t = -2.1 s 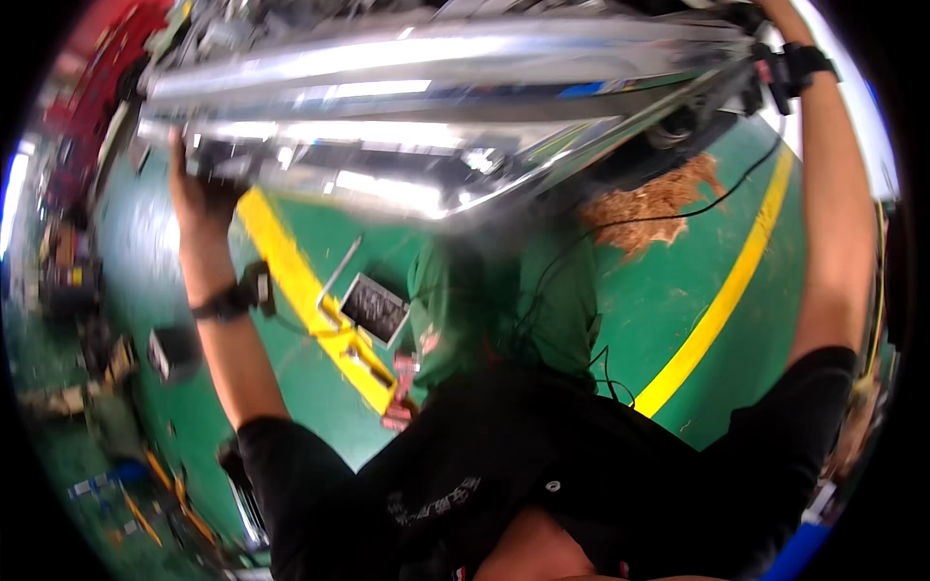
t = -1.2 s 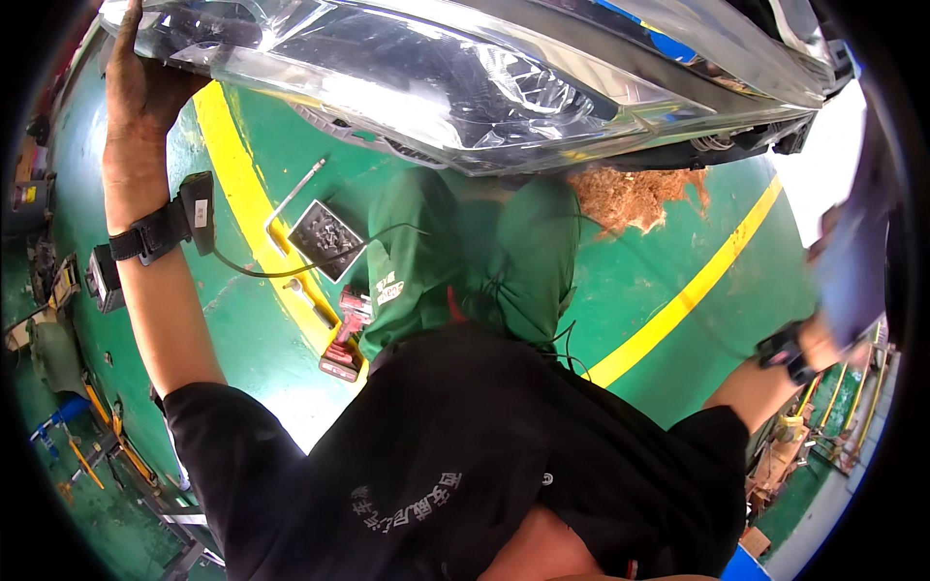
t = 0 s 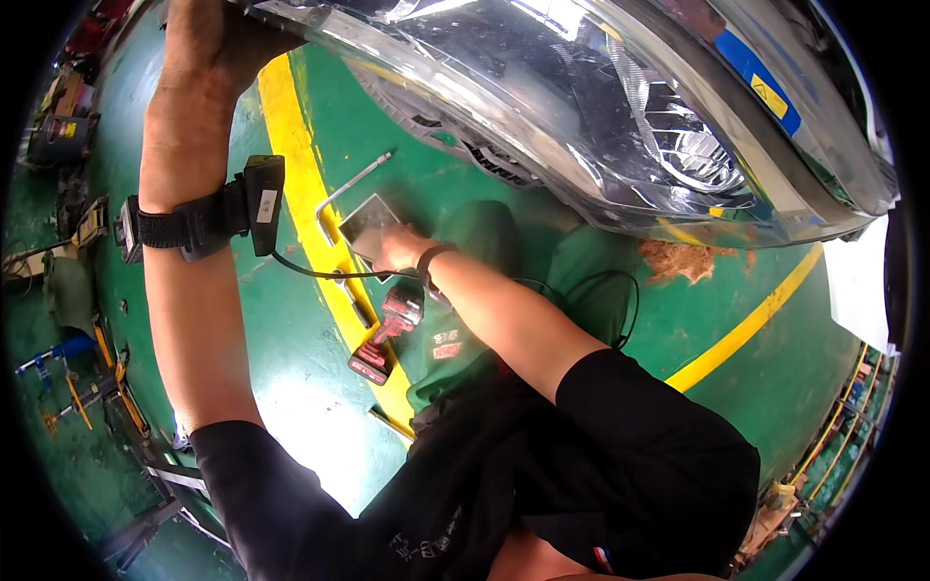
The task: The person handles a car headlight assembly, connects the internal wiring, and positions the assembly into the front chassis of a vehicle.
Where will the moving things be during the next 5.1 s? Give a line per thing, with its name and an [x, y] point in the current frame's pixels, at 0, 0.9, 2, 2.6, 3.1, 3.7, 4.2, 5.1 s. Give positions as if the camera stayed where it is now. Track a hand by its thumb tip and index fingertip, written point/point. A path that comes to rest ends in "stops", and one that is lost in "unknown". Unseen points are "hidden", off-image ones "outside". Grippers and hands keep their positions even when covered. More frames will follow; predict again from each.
car headlight assembly: [610, 116] [599, 111] [734, 183] [763, 156] [747, 180] [738, 168] [812, 148] [791, 158]
left hand: outside outside [132, 44]/[210, 48] outside/[357, 10] outside/[363, 31] outside/[362, 41] unknown
right hand: [376, 256]/[386, 238] [810, 269]/[770, 189] [851, 312]/[815, 245] [865, 285]/[824, 252] [867, 244]/[825, 229] [877, 196]/[837, 229] [848, 183]/[838, 219] unknown

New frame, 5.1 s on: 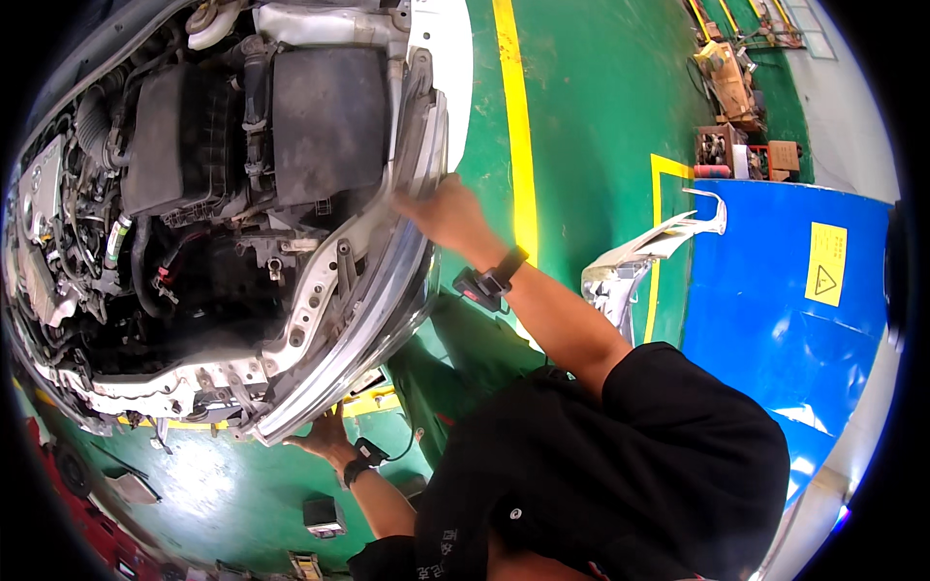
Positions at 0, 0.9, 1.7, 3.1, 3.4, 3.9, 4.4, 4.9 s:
car headlight assembly: [381, 305] [369, 303] [370, 314] [359, 334] [357, 335] [368, 320] [377, 312] [380, 304]
left hand: [280, 440]/[299, 397] [277, 443]/[301, 402] [255, 440]/[292, 426] [257, 424]/[267, 408] [260, 427]/[268, 407] [256, 426]/[260, 406] [252, 431]/[262, 414] [250, 432]/[260, 416]
right hand: [394, 202]/[444, 196] [386, 224]/[432, 198] [390, 191]/[443, 182] [415, 149]/[449, 164] [423, 146]/[454, 163] [416, 155]/[467, 162] [410, 167]/[466, 170] [404, 171]/[450, 175]

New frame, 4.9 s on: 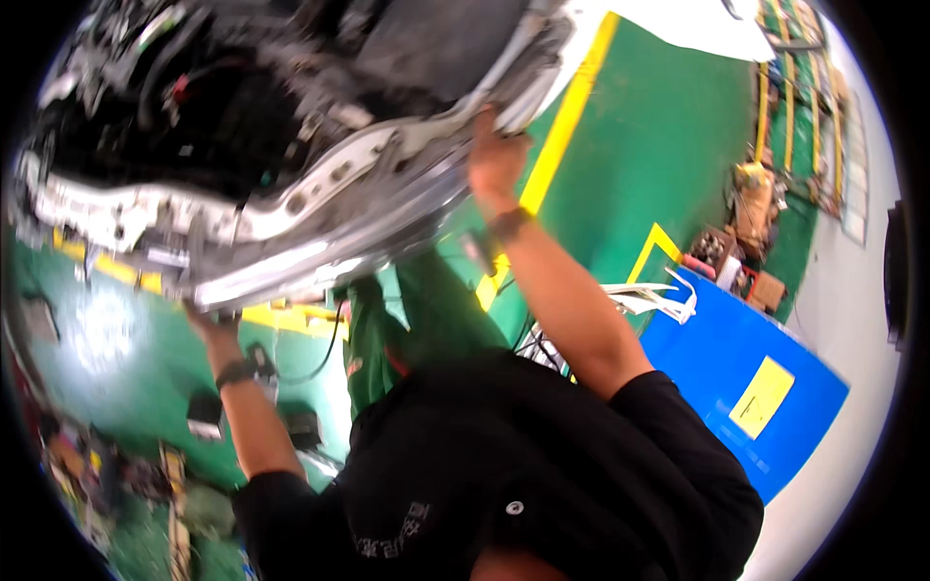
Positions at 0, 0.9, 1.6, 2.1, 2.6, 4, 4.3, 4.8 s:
car headlight assembly: [385, 218] [399, 211] [393, 214] [387, 218] [361, 228] [379, 225] [337, 249] [322, 264]
left hand: [181, 296]/[198, 284] [179, 307]/[196, 289] [177, 260]/[165, 265] [198, 229]/[190, 232] [199, 226]/[201, 231] [159, 316]/[179, 313] [186, 297]/[199, 275] [193, 310]/[199, 290]
right hand: [484, 105]/[514, 134] [504, 73]/[537, 91] [520, 64]/[551, 93] [525, 59]/[559, 98] [525, 57]/[560, 93] [541, 56]/[569, 91] [554, 57]/[550, 86] [566, 64]/[555, 74]

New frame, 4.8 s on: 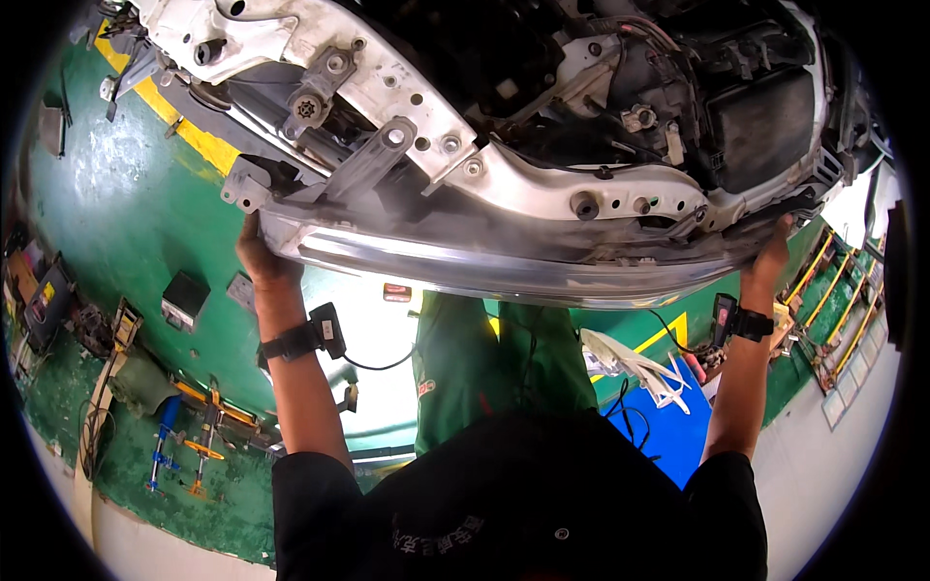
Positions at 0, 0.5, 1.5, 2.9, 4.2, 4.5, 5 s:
car headlight assembly: [509, 259] [511, 260] [539, 270] [510, 256] [579, 256] [586, 263] [617, 268]
left hand: [250, 205]/[271, 182] [251, 210]/[267, 188] [231, 221]/[256, 201] [249, 200]/[262, 180] [217, 206]/[232, 200] [219, 207]/[231, 204] [229, 217]/[246, 210]
right hand: [784, 214]/[765, 208] [786, 216]/[767, 210] [761, 223]/[736, 250] [776, 219]/[748, 237] [763, 213]/[756, 229] [769, 214]/[762, 231] [760, 230]/[775, 235]

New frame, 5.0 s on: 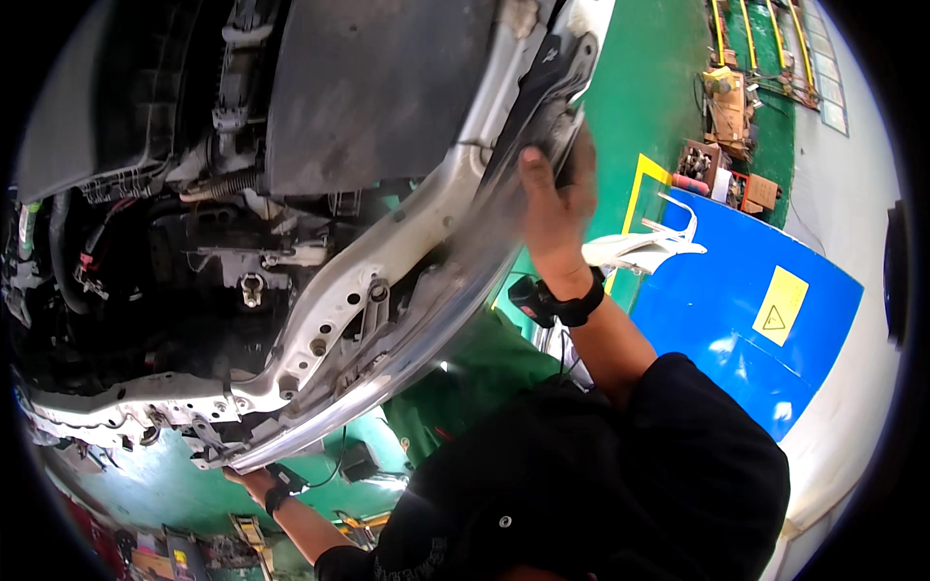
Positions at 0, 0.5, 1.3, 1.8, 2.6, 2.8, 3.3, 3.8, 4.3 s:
car headlight assembly: [429, 312] [442, 310] [431, 309] [429, 311] [417, 300] [412, 304] [412, 305] [386, 288] [318, 255]
left hand: [219, 457]/[224, 441] [222, 457]/[227, 441] [222, 454]/[227, 441] [224, 454]/[228, 438] [224, 448]/[228, 434] [222, 450]/[226, 436] [220, 455]/[223, 441] [212, 452]/[219, 425] [197, 442]/[213, 415]
right hand: [532, 145]/[577, 108] [545, 146]/[558, 109] [539, 125]/[580, 100] [537, 126]/[577, 101] [519, 114]/[576, 99] [495, 80]/[604, 63] [496, 73]/[590, 51] [466, 254]/[519, 185] [424, 285]/[407, 301]

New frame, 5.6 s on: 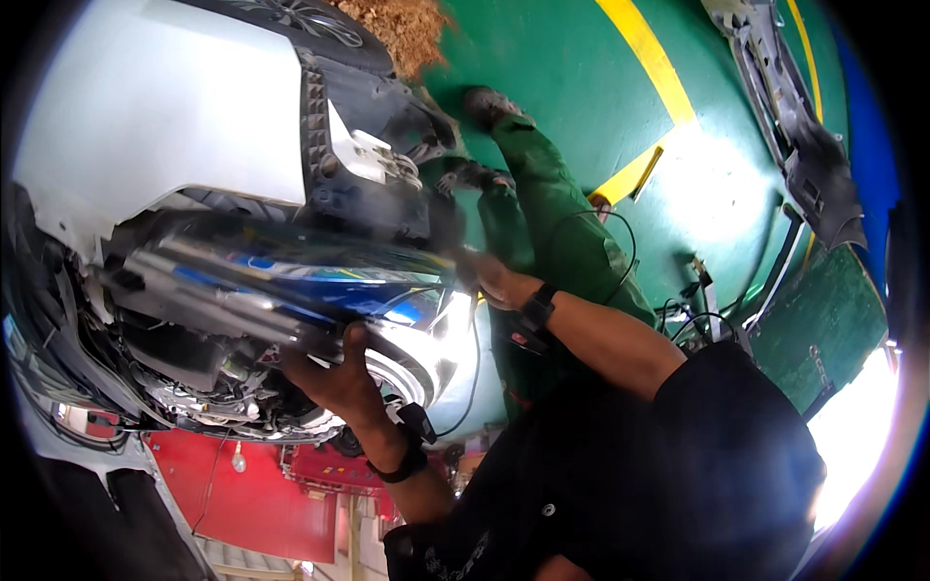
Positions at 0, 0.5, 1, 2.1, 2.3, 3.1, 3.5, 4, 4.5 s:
car headlight assembly: [312, 298] [316, 303] [308, 300] [352, 229] [388, 249] [459, 274] [452, 278] [488, 191] [405, 289]
left hand: [351, 324]/[295, 320] [355, 330]/[280, 318] [366, 328]/[284, 321] [387, 292]/[302, 299] [370, 345]/[300, 340] [417, 392]/[418, 367] [411, 392]/[420, 365] [411, 393]/[423, 372] [413, 393]/[427, 368]
right hand: [447, 253]/[432, 261] [445, 260]/[427, 262] [450, 260]/[430, 256] [464, 239]/[456, 242] [469, 225]/[461, 225] [503, 175]/[486, 196] [499, 183]/[483, 193] [232, 104]/[228, 51] [157, 202]/[121, 120]

